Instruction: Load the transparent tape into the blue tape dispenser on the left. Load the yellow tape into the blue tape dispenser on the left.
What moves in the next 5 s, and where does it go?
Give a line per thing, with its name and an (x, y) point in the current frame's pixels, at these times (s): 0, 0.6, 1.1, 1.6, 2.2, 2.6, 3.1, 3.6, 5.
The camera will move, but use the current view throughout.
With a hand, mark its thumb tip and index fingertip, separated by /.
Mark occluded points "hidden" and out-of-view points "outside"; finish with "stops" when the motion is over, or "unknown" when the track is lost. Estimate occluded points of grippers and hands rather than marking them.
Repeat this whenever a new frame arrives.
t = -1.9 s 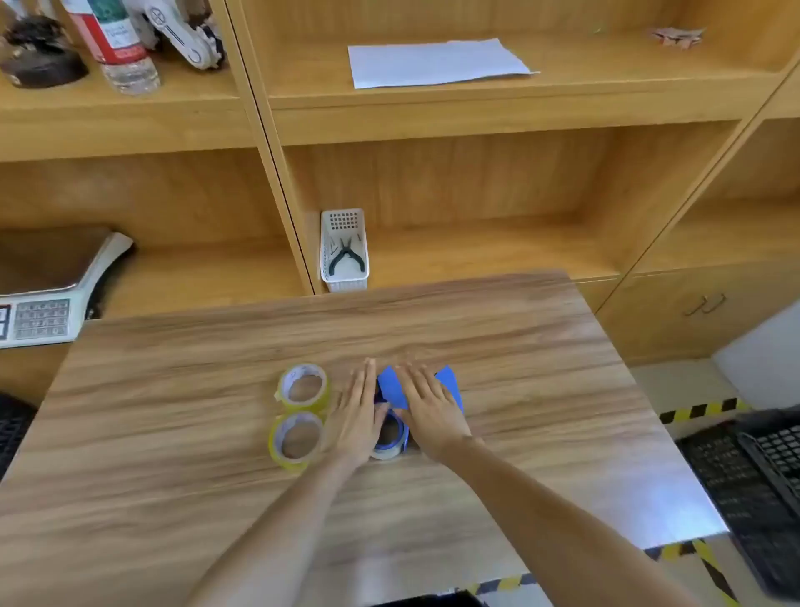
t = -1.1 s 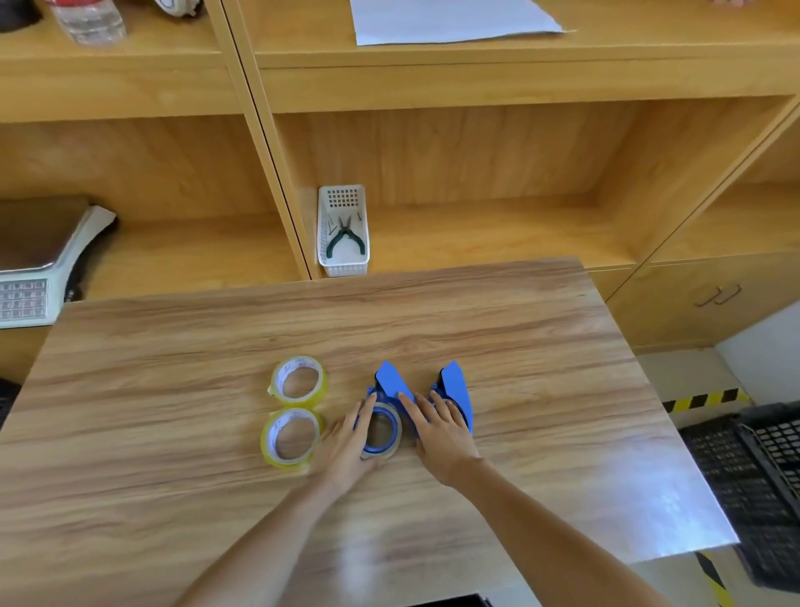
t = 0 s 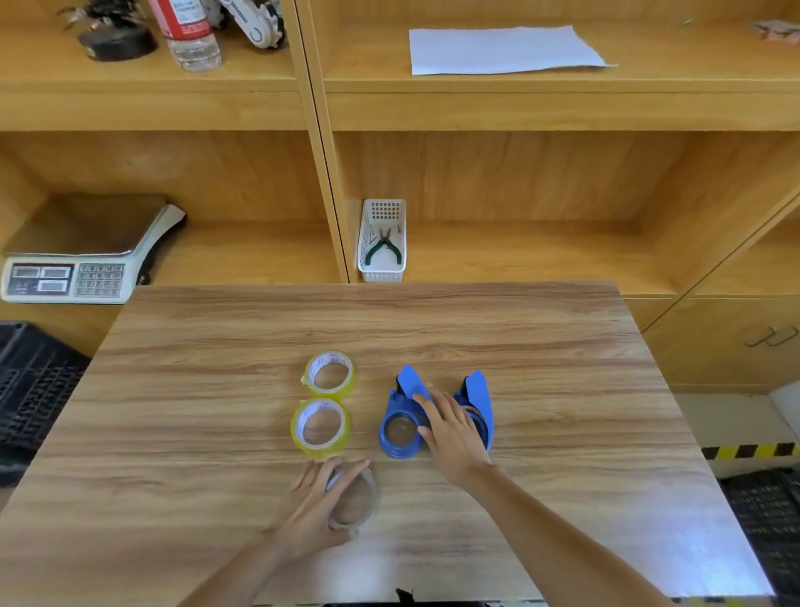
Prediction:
thin transparent tape roll: (469, 427) (469, 427) (469, 427) (471, 429) (480, 424) (434, 435) (351, 481) (344, 500) (345, 497)
yellow tape roll: (320, 427) (320, 427) (320, 427) (320, 427) (320, 427) (320, 427) (320, 427) (320, 427) (392, 410)
left hand: (356, 543)/(367, 457) (454, 468)/(447, 415) (473, 455)/(460, 394) (479, 452)/(470, 392) (482, 452)/(482, 384) (441, 471)/(434, 397) (360, 515)/(348, 448) (354, 546)/(346, 467) (383, 450)/(380, 440)
right hand: (424, 423)/(419, 391) (490, 431)/(485, 391) (507, 419)/(500, 383) (510, 418)/(496, 384) (507, 433)/(496, 390) (473, 425)/(460, 378) (421, 430)/(415, 389) (413, 435)/(408, 395) (443, 435)/(431, 413)

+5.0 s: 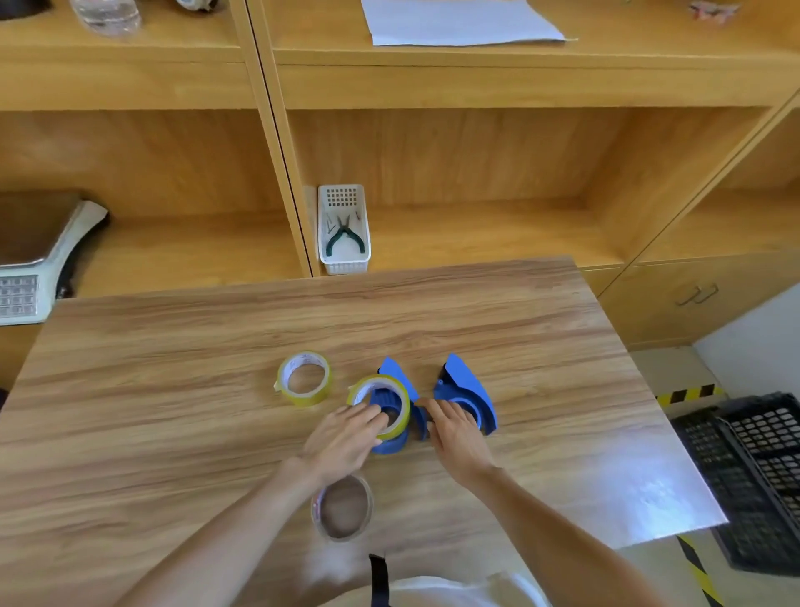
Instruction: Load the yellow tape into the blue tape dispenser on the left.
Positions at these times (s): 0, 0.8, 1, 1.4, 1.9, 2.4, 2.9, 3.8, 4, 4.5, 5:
yellow tape roll: (379, 407) (393, 420) stops
yellow tape roll: (304, 378) (304, 378) (304, 378) (304, 378) (306, 376) (337, 356) (442, 375) (458, 425) (455, 416) stops
left hand: (374, 450)/(371, 440) (381, 453)/(378, 448) (379, 456)/(376, 450) (369, 457)/(376, 444) (308, 399)/(305, 383) (320, 389)/(320, 376) (438, 407)/(429, 400) (454, 459)/(446, 453) (446, 444)/(447, 443) (429, 443)/(445, 425) (429, 448)/(442, 428)
right hand: (433, 424)/(418, 404) (426, 410)/(423, 400) (427, 410)/(420, 392) (426, 407)/(414, 385) (419, 408)/(412, 378) (426, 403)/(425, 381) (504, 425)/(483, 407) (499, 390)/(502, 398) (489, 400)/(499, 405) (491, 404)/(496, 394) (489, 405)/(487, 379)

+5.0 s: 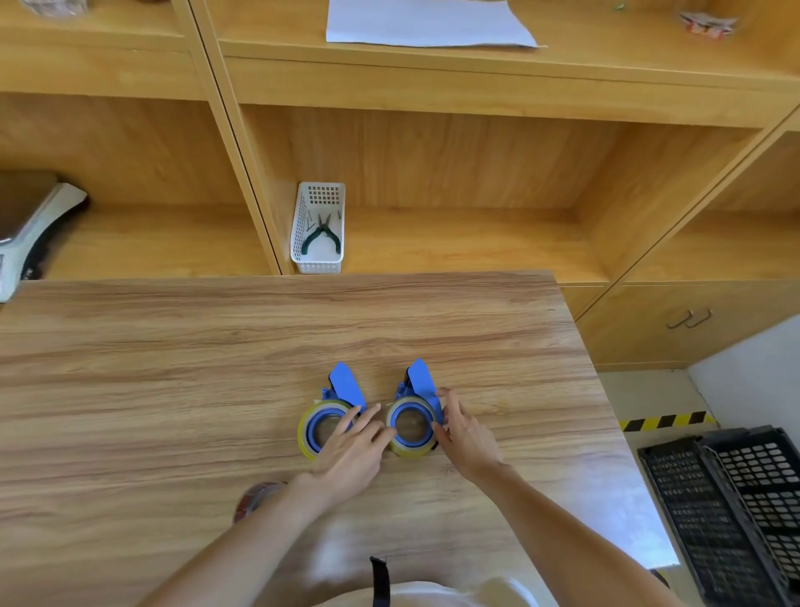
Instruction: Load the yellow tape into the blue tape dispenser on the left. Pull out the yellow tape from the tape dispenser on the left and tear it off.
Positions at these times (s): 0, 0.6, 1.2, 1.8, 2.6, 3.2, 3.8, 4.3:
blue tape dispenser: (339, 404) (339, 404) (339, 404) (338, 407) (353, 376) (324, 391) (317, 391) (327, 383)
yellow tape roll: (329, 429) (329, 429) (329, 429) (332, 431) (334, 403) (310, 421) (307, 419) (319, 412)
left hand: (369, 462)/(386, 441) (336, 468)/(373, 407) (350, 449)/(367, 391) (320, 422)/(311, 402) (326, 375)/(345, 388) (321, 402)/(332, 403) (318, 384)/(326, 404) (337, 399)/(327, 401)
right hand: (437, 422)/(438, 394) (385, 439)/(408, 376) (377, 441)/(393, 390) (345, 414)/(366, 376) (354, 389)/(373, 385) (329, 389)/(341, 386) (340, 376)/(337, 384) (368, 363)/(364, 368)

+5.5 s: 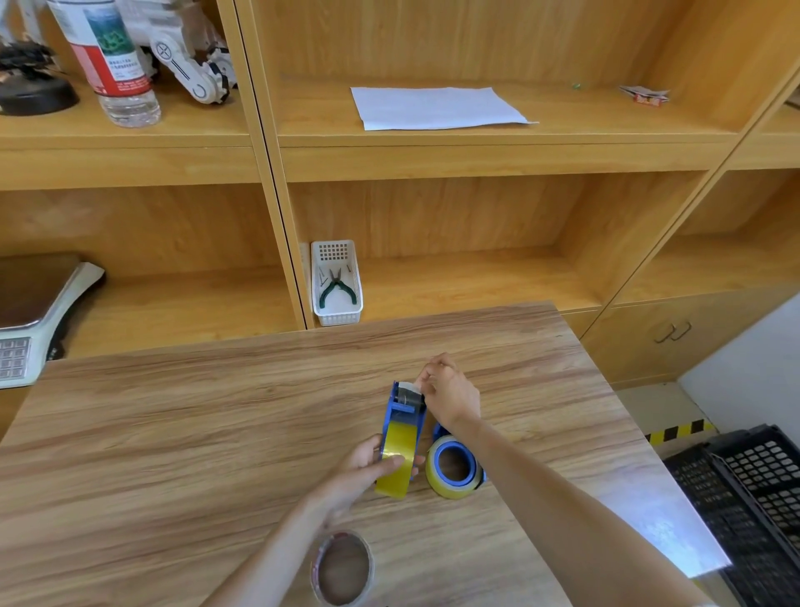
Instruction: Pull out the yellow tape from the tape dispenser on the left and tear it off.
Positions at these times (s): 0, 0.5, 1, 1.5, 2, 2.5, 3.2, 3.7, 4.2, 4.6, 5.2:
blue tape dispenser: (404, 429) (402, 424) (400, 428) (400, 425) (397, 423) (395, 426) (399, 420) (388, 414) (389, 409) (381, 408) (375, 411)
yellow tape roll: (398, 459) (394, 452) (393, 455) (391, 454) (389, 451) (385, 452) (393, 449) (374, 441) (374, 432) (370, 428) (365, 429)
left hand: (404, 456)/(409, 445) (401, 432)/(408, 438) (405, 457)/(406, 440) (399, 446)/(405, 440) (399, 445)/(405, 434) (393, 410)/(398, 434) (399, 445)/(407, 429) (373, 424)/(387, 427) (366, 405)/(382, 429) (357, 403)/(375, 415) (349, 408)/(358, 412)
right hand: (430, 383)/(421, 389) (435, 371)/(427, 377) (435, 356)/(427, 364) (436, 358)/(429, 360) (436, 354)/(427, 357) (439, 355)/(431, 358) (436, 352)/(434, 356) (422, 390)/(424, 397) (414, 396)/(405, 397) (412, 391)/(406, 392) (382, 411)/(390, 384)

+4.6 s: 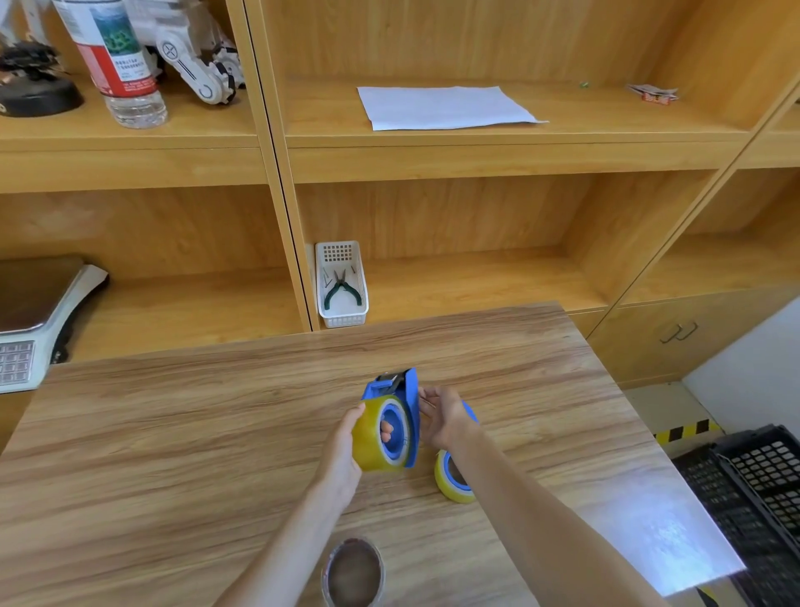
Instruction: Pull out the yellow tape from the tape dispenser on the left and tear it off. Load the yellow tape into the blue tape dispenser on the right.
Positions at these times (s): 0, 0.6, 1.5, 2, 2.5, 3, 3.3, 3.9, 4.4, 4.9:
blue tape dispenser: (391, 412) (384, 415) (395, 445) (388, 461) (396, 462) stops
blue tape dispenser: (461, 449) (461, 449) (461, 449) (461, 449) (461, 449) (483, 443) (484, 440) (506, 417) (542, 353) (565, 337)
yellow tape roll: (381, 433) (375, 434) (389, 471) (384, 485) stops
yellow tape roll: (460, 473) (460, 473) (460, 473) (460, 473) (460, 473) (475, 468) (473, 467) (490, 442) (512, 374) (544, 360)
left hand: (367, 406)/(386, 419) (358, 412)/(367, 416) (378, 467)/(369, 435) (374, 514)/(374, 463) (392, 487)/(383, 451) (453, 456)/(441, 425) (460, 457)/(443, 434) (478, 422)/(460, 417) (493, 368)/(494, 338) (528, 352)/(497, 294)
right hand: (422, 395)/(416, 396) (391, 415)/(399, 387) (404, 439)/(410, 410) (403, 454)/(407, 421) (407, 448)/(410, 428) (470, 438)/(467, 399) (478, 463)/(465, 414) (499, 441)/(487, 386) (509, 378)/(525, 326) (534, 325)/(524, 301)

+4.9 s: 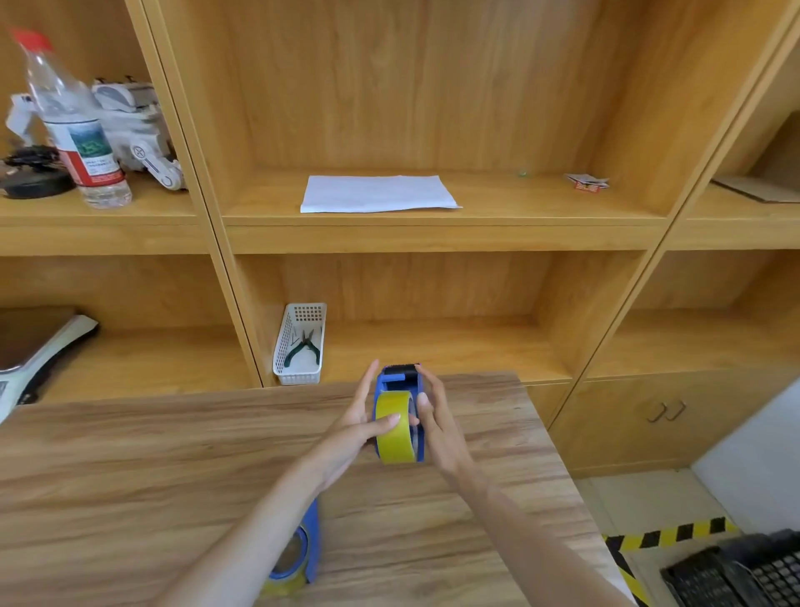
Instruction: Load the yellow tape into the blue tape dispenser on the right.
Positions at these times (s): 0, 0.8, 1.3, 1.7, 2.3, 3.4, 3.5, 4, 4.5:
blue tape dispenser: (399, 404) (387, 415) (388, 423) (379, 426) (387, 426) (385, 425) (385, 426) (393, 435) (391, 447)
yellow tape roll: (396, 427) (385, 445) (390, 449) (382, 456) (388, 451) (379, 452) (380, 452) (386, 463) (375, 468)
left hand: (404, 419)/(384, 360) (400, 430)/(379, 372) (402, 455)/(380, 380) (392, 412)/(376, 380) (397, 424)/(376, 374) (395, 428)/(378, 382) (394, 429)/(377, 382) (401, 451)/(385, 383) (399, 441)/(370, 384)
right hand: (418, 392)/(416, 368) (398, 404)/(396, 410) (411, 397)/(407, 404) (406, 399)/(404, 407) (411, 391)/(409, 389) (407, 380)/(408, 390) (406, 380)/(407, 391) (420, 380)/(414, 378) (421, 360)/(424, 365)

